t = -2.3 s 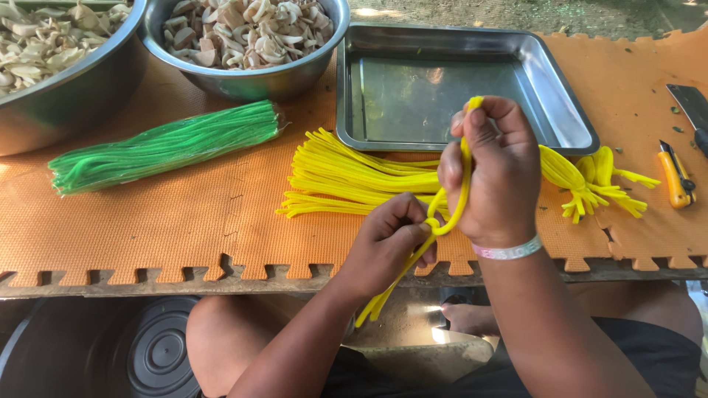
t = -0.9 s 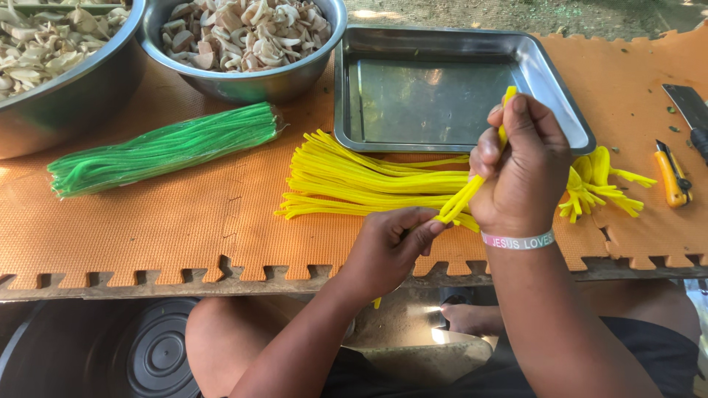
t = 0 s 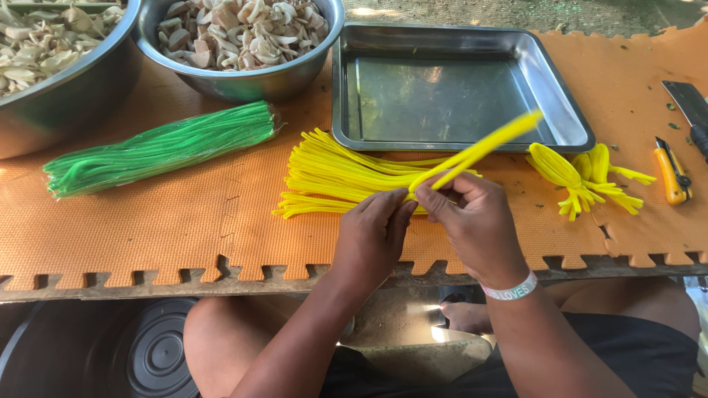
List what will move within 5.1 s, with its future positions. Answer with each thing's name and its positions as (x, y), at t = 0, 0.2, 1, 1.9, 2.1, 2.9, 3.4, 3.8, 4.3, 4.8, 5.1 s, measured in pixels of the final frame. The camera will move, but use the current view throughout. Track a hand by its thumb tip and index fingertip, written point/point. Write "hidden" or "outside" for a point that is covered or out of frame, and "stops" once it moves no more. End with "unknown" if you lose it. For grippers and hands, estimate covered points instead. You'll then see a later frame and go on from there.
yellow pipe cleaners twisted together: (423, 186) (423, 186) (428, 192) (434, 209) (434, 213) (447, 219) (448, 215) (435, 209) (421, 217) (427, 223) (426, 223)
left hand: (412, 205)/(409, 192) (412, 206)/(409, 187) (416, 211)/(417, 195) (423, 225)/(422, 216) (424, 230)/(422, 225) (438, 233)/(450, 229) (440, 229)/(448, 225) (423, 223)/(423, 210) (411, 228)/(417, 209) (407, 255)/(424, 215) (409, 243)/(423, 220)
right hand: (423, 192)/(419, 190) (422, 195)/(418, 192) (433, 189)/(428, 193) (493, 153)/(507, 150) (486, 152)/(507, 152) (518, 138)/(528, 143) (505, 145)/(508, 148) (515, 146)/(531, 145) (429, 218)/(432, 215) (434, 224)/(433, 218) (434, 228)/(431, 222)

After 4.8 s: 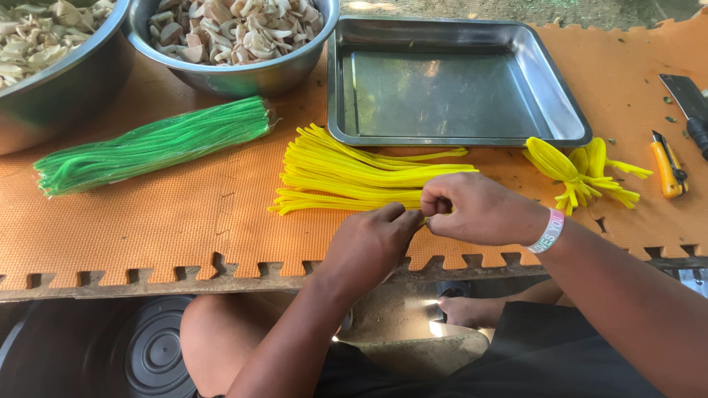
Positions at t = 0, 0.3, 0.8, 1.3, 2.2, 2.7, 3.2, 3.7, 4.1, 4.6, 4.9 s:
yellow pipe cleaners twisted together: (426, 220) (425, 221) (416, 231) (431, 226) (420, 212) (417, 210) (416, 210) (417, 221) (421, 214) (392, 182) (402, 185)
left hand: (406, 252)/(423, 212) (408, 241)/(422, 217) (418, 230)/(420, 246) (420, 235)/(423, 225) (409, 222)/(407, 213) (407, 219)/(410, 205) (399, 225)/(412, 211) (416, 227)/(417, 232) (418, 226)/(418, 220) (383, 190)/(399, 177) (396, 193)/(398, 182)
right hand: (433, 221)/(432, 215) (433, 225)/(430, 219) (435, 238)/(429, 226) (439, 223)/(437, 229) (444, 216)/(441, 206) (430, 217)/(430, 210) (420, 213)/(428, 199) (425, 229)/(425, 212) (423, 214)/(424, 183) (402, 208)/(399, 199) (409, 203)/(404, 200)

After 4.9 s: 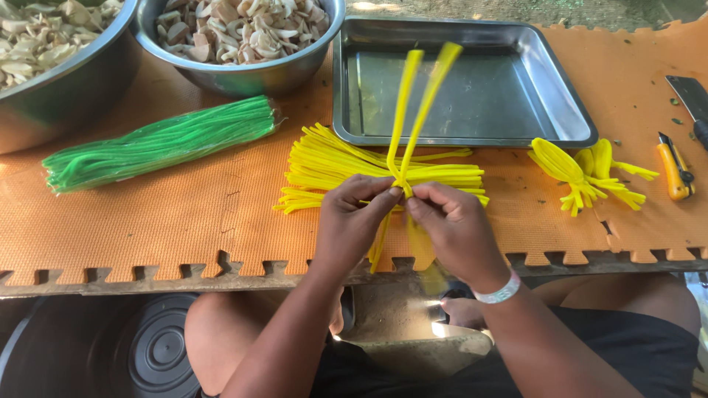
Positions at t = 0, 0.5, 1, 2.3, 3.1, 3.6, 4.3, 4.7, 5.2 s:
yellow pipe cleaners twisted together: (402, 185) (405, 191) (405, 198) (395, 196) (400, 204) (403, 201) (401, 207) (392, 201) (395, 207)
left hand: (396, 193)/(398, 182) (400, 198)/(404, 194) (399, 208)/(412, 203) (387, 191)/(391, 183) (405, 215)/(366, 146) (407, 210)/(368, 146) (397, 199)/(359, 145) (380, 185)/(344, 146) (389, 188)/(353, 139)
right hand: (409, 203)/(403, 200) (409, 206)/(407, 201) (418, 221)/(417, 223) (404, 220)/(398, 236) (407, 183)/(401, 176) (435, 177)/(434, 164) (417, 210)/(404, 193) (407, 220)/(396, 198) (455, 210)/(429, 202)

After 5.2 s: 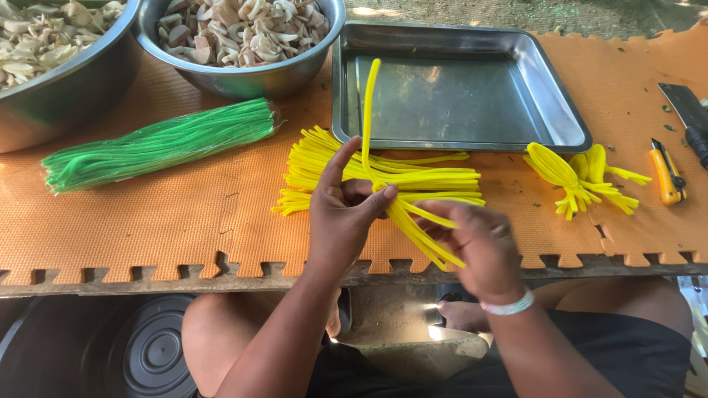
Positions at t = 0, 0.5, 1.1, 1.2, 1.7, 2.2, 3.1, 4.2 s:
yellow pipe cleaners twisted together: (398, 208) (401, 217) (400, 218) (400, 220) (425, 205) (453, 179) (417, 207) (405, 215)
left hand: (392, 189)/(357, 140) (402, 204)/(371, 148) (400, 195)/(379, 148) (391, 192)/(372, 147) (375, 188)/(371, 181) (410, 223)/(411, 211) (408, 213)/(409, 209) (385, 189)/(392, 188)
right hand: (458, 212)/(433, 204) (410, 229)/(405, 226) (404, 238)/(399, 258) (410, 241)/(405, 261) (433, 220)/(420, 237) (454, 187)/(433, 195) (422, 220)/(408, 236) (421, 224)/(410, 249)

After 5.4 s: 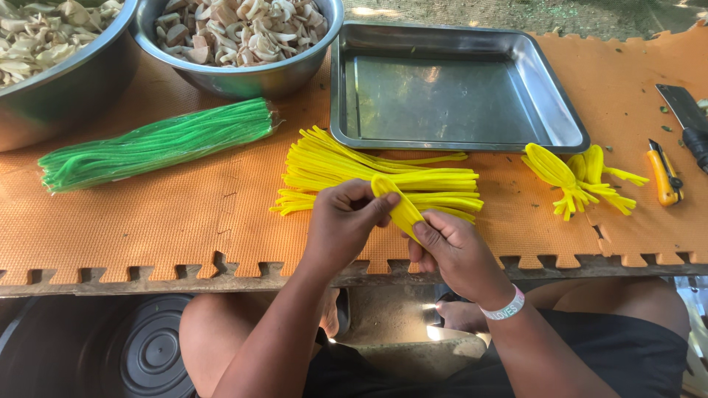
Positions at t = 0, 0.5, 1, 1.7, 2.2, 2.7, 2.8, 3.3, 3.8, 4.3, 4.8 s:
yellow pipe cleaners twisted together: (403, 211) (399, 206) (402, 202) (401, 199) (399, 209) (391, 209) (391, 209) (404, 202) (410, 199) (416, 215) (430, 191)
left hand: (395, 198)/(394, 204) (411, 215)/(412, 215) (411, 213)/(405, 219) (409, 206)/(406, 192) (376, 180)/(375, 185) (360, 174)/(367, 183) (365, 172)/(371, 186) (409, 214)/(411, 210) (420, 218)/(425, 225) (428, 227)/(415, 241) (418, 207)/(412, 214)
right hand: (415, 225)/(405, 239) (412, 233)/(405, 246) (410, 237)/(403, 240) (414, 233)/(405, 250) (424, 227)/(418, 242) (417, 228)/(412, 251) (418, 228)/(411, 251) (423, 225)/(410, 246) (421, 226)/(403, 244) (417, 200)/(415, 191) (451, 170)/(440, 175)

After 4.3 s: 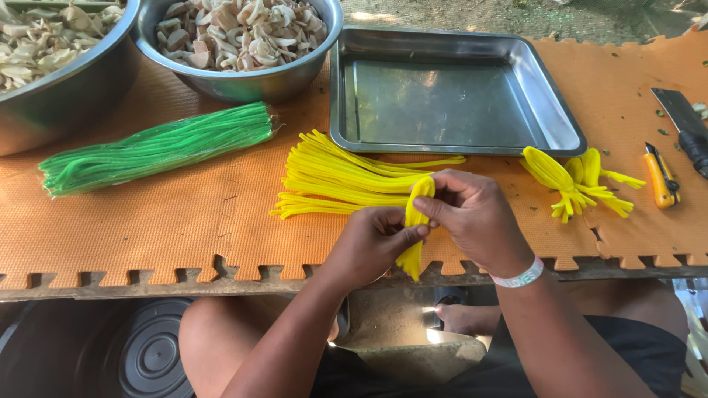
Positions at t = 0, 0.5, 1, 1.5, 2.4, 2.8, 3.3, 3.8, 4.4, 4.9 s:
yellow pipe cleaners twisted together: (416, 217) (430, 193) (430, 192) (432, 192) (434, 187) (375, 166) (395, 177) (404, 197) (408, 200) (405, 206)
left hand: (428, 229)/(415, 243) (418, 209)/(412, 216) (420, 211)/(419, 225) (420, 214)/(421, 230) (420, 207)/(420, 222) (380, 185)/(397, 190) (404, 197)/(416, 192) (386, 190)/(385, 175) (386, 194)/(384, 175) (365, 179)/(375, 180)
right hand: (417, 202)/(416, 193) (451, 172)/(441, 177) (439, 188)/(428, 181) (425, 195)/(410, 189) (434, 193)/(418, 196) (421, 200)/(406, 190) (404, 207)/(390, 209) (422, 221)/(416, 234) (431, 218)/(417, 231) (439, 221)/(431, 238)

